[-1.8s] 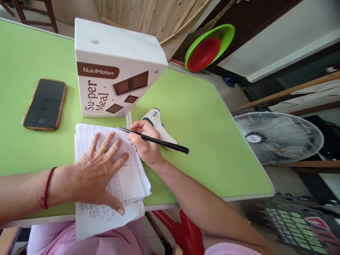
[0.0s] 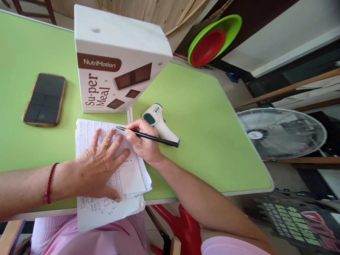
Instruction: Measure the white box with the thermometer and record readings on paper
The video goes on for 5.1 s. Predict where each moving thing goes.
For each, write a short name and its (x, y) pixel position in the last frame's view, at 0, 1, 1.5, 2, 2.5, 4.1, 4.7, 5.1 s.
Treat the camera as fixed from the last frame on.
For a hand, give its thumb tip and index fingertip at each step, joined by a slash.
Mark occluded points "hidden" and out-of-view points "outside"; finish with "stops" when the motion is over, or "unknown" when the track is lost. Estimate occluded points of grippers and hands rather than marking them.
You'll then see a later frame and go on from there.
white NutriMotion Super Meal box: (117, 59) (117, 59) (117, 59) (117, 59) (117, 59) (112, 63) (122, 68) (130, 82)
white and blue infrared thermometer: (160, 123) (160, 123) (160, 123) (160, 123) (160, 123) (155, 119) (147, 138) (136, 135)
stack of handwritten paper sheets: (110, 172) (110, 172) (110, 171) (110, 171) (110, 172) (108, 181) stops
right hand: (126, 129)/(127, 132) (127, 129)/(128, 132) (131, 129)/(131, 131) (131, 128)/(131, 132) (129, 129)/(130, 131) (150, 128)/(160, 123) (131, 155)/(134, 146) (123, 149)/(127, 144)

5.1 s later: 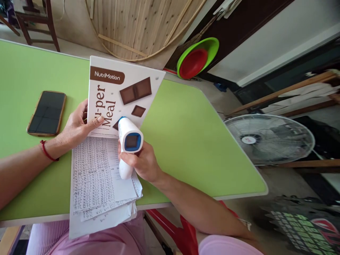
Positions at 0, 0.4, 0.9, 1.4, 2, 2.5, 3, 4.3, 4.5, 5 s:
white NutriMotion Super Meal box: (122, 97) (122, 94) (123, 95) (123, 94) (123, 94) (111, 86) stops
white and blue infrared thermometer: (129, 142) (127, 143) (127, 145) (128, 145) (133, 144) (153, 127) (154, 131) stops
black pen: (137, 148) (137, 148) (137, 148) (137, 148) (137, 148) (137, 148) (137, 148) (159, 134) (169, 137) (152, 136)
stack of handwritten paper sheets: (103, 183) (103, 183) (103, 183) (103, 183) (103, 183) (103, 183) (103, 183) (106, 176) (110, 173) (111, 173)
left hand: (107, 120)/(102, 110) (107, 118)/(101, 107) (109, 120)/(104, 110) (110, 119)/(104, 110) (109, 119)/(104, 109) (102, 111)/(92, 90) unknown
right hand: (117, 155)/(122, 150) (113, 157)/(120, 153) (114, 157)/(121, 155) (114, 156)/(121, 156) (117, 156)/(124, 155) (145, 132)/(152, 131) (149, 130)/(156, 128) (147, 126)/(149, 122) (148, 131)/(141, 121) (129, 134)/(131, 132)

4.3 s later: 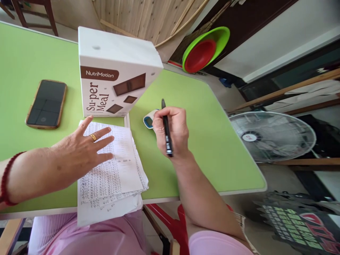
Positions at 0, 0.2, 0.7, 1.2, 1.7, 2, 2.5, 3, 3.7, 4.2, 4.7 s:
black pen: (166, 128) (178, 132) (158, 131) (150, 134) (147, 133) (147, 133) (148, 133) stops
left hand: (79, 161)/(110, 158) (86, 158)/(112, 156) (109, 166)/(108, 152) (111, 159)/(112, 139) stops
right hand: (153, 120)/(155, 115) (155, 125)/(147, 114) (133, 128)/(135, 126) (128, 129)/(129, 131) (127, 128)/(128, 131) (127, 128)/(127, 131) (127, 128)/(129, 131) (128, 128)/(129, 132) stops

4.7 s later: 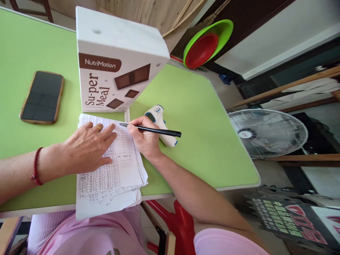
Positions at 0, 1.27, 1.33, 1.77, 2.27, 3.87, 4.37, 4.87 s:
white NutriMotion Super Meal box: (117, 60) (117, 60) (117, 60) (117, 60) (115, 62) (125, 83) stops
white and blue infrared thermometer: (160, 123) (160, 123) (160, 123) (160, 123) (160, 123) (138, 143) stops
black pen: (151, 130) (156, 131) (156, 132) (148, 137) (140, 141) stops
stack of handwritten paper sheets: (109, 166) (109, 166) (109, 166) (110, 173) stops
left hand: (109, 158)/(112, 136) (108, 158)/(110, 138) (109, 158)/(109, 140) (81, 93)/(73, 84) (102, 104)/(91, 80) (109, 114)/(106, 99) (107, 114)/(102, 97) (109, 115)/(104, 97)
right hand: (130, 125)/(131, 128) (135, 122)/(134, 121) (135, 122)/(134, 120) (145, 126)/(136, 126) (153, 129)/(135, 125) (124, 156)/(124, 154) stops

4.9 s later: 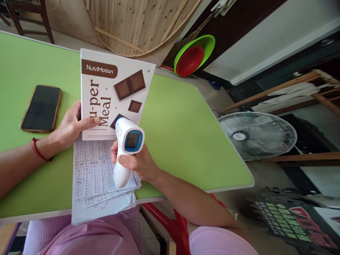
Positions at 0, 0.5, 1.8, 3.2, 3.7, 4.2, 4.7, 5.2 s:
white NutriMotion Super Meal box: (115, 94) (112, 84) (109, 77) stops
white and blue infrared thermometer: (126, 147) (137, 145) (144, 130) stops
black pen: (134, 146) (134, 146) (134, 146) (143, 137) stops
stack of handwritten paper sheets: (104, 177) (104, 177) (104, 177) (106, 169) stops
left hand: (101, 122)/(97, 107) (103, 117)/(95, 100) (85, 106)/(59, 68) (111, 167)/(107, 151) stops
right hand: (113, 159)/(118, 157) (120, 161)/(128, 158) (138, 132)/(144, 132) (120, 132)/(121, 134) stops

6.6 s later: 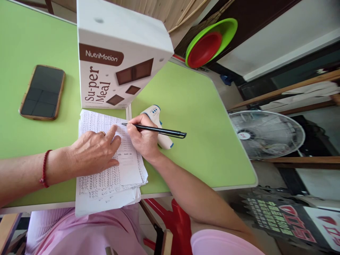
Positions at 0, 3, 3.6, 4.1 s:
white NutriMotion Super Meal box: (120, 55) (122, 75) stops
white and blue infrared thermometer: (157, 123) (143, 137) (135, 134) (133, 135)
black pen: (155, 130) hidden (137, 164) (137, 164)
stack of handwritten paper sheets: (109, 163) (108, 171) stops
left hand: (114, 159)/(110, 143) (106, 105)/(101, 90) (114, 106)/(104, 92) (114, 105)/(103, 92)
right hand: (130, 124)/(130, 127) (129, 143)/(124, 139) (121, 142)/(120, 143) (119, 145)/(127, 148)

